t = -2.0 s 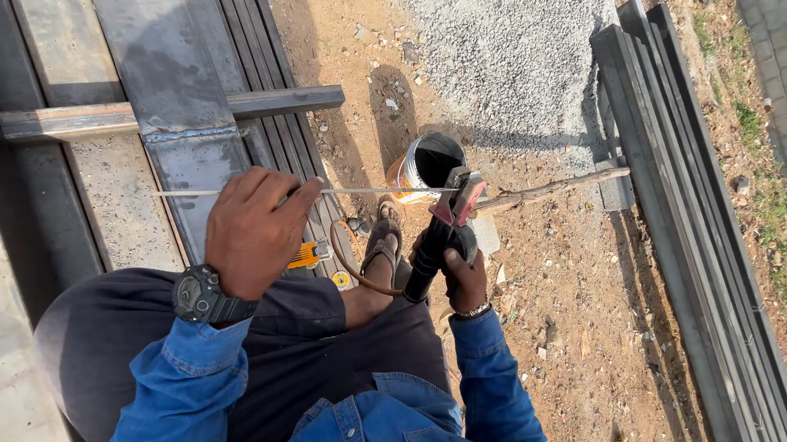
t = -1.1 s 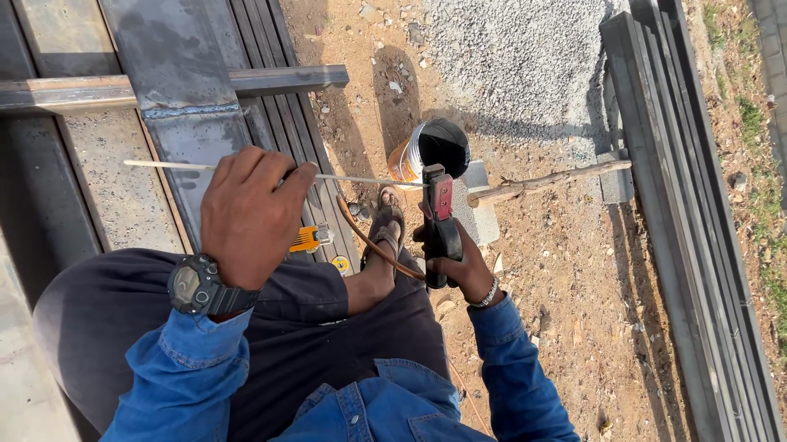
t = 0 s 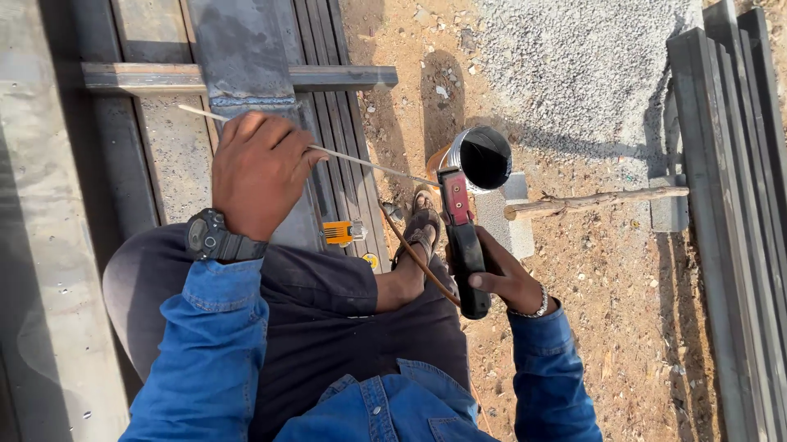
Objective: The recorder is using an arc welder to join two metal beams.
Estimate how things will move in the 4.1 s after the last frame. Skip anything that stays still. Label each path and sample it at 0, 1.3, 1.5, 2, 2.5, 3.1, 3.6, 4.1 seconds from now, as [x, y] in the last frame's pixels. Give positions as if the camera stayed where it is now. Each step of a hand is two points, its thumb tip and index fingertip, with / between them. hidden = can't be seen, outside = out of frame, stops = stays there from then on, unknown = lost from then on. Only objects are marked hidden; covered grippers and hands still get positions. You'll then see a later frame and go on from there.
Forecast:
red and black electrode holder: [462, 238] [445, 205] [406, 204] [380, 193] [380, 191] [381, 190] [388, 193] [380, 195]
thin grey welding rod: [310, 146] [327, 88] [284, 107] [253, 114] [255, 117] [258, 114] [268, 114] [259, 121]
left hand: [324, 155]/[311, 145] [408, 230]/[449, 200] [397, 235]/[410, 199] [393, 239]/[399, 194] [391, 236]/[396, 190] [392, 237]/[404, 195] [404, 245]/[406, 206] [389, 240]/[405, 204]
right hand: [471, 280]/[456, 233] [425, 248]/[445, 195] [391, 251]/[416, 192] [365, 249]/[395, 180] [368, 249]/[396, 180] [367, 249]/[395, 180] [369, 250]/[400, 184] [365, 251]/[398, 186]

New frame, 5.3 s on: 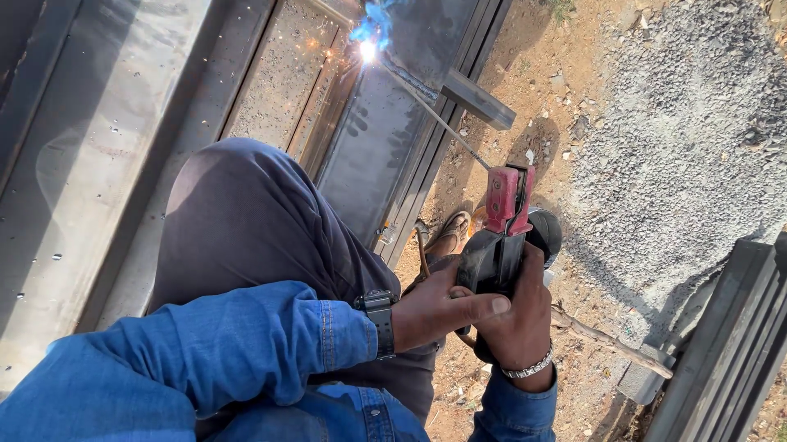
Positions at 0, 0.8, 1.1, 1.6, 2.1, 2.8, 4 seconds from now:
thin grey welding rod: [430, 112] [433, 108] [433, 109] [433, 110] [438, 108] [442, 106] [449, 102]
left hand: [497, 304]/[507, 260] [496, 296]/[506, 256] [496, 295]/[502, 256] [498, 298]/[510, 257] [503, 295]/[496, 256] [500, 290]/[515, 255] [499, 285]/[511, 244]
right hand: [450, 288]/[512, 241] [452, 282]/[516, 237] [453, 282]/[515, 237] [451, 284]/[514, 237] [457, 278]/[520, 235] [456, 275]/[518, 234] [457, 270]/[521, 231]

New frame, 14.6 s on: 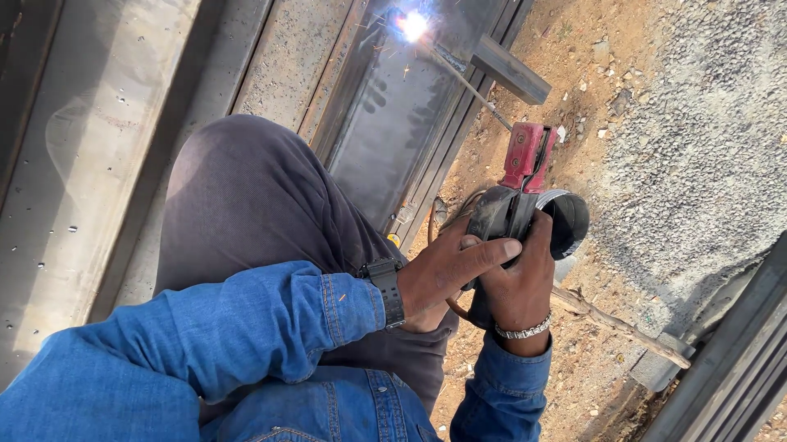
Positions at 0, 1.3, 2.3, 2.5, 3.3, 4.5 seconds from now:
left hand: [500, 251]/[513, 214] [501, 248]/[509, 234] [506, 245]/[521, 211] [506, 243]/[521, 207] [502, 239]/[513, 204] [500, 231]/[513, 209]
right hand: [467, 237]/[518, 213] [472, 232]/[519, 209] [474, 230]/[520, 209] [472, 227]/[522, 208] [468, 226]/[517, 206] [469, 218]/[517, 198]

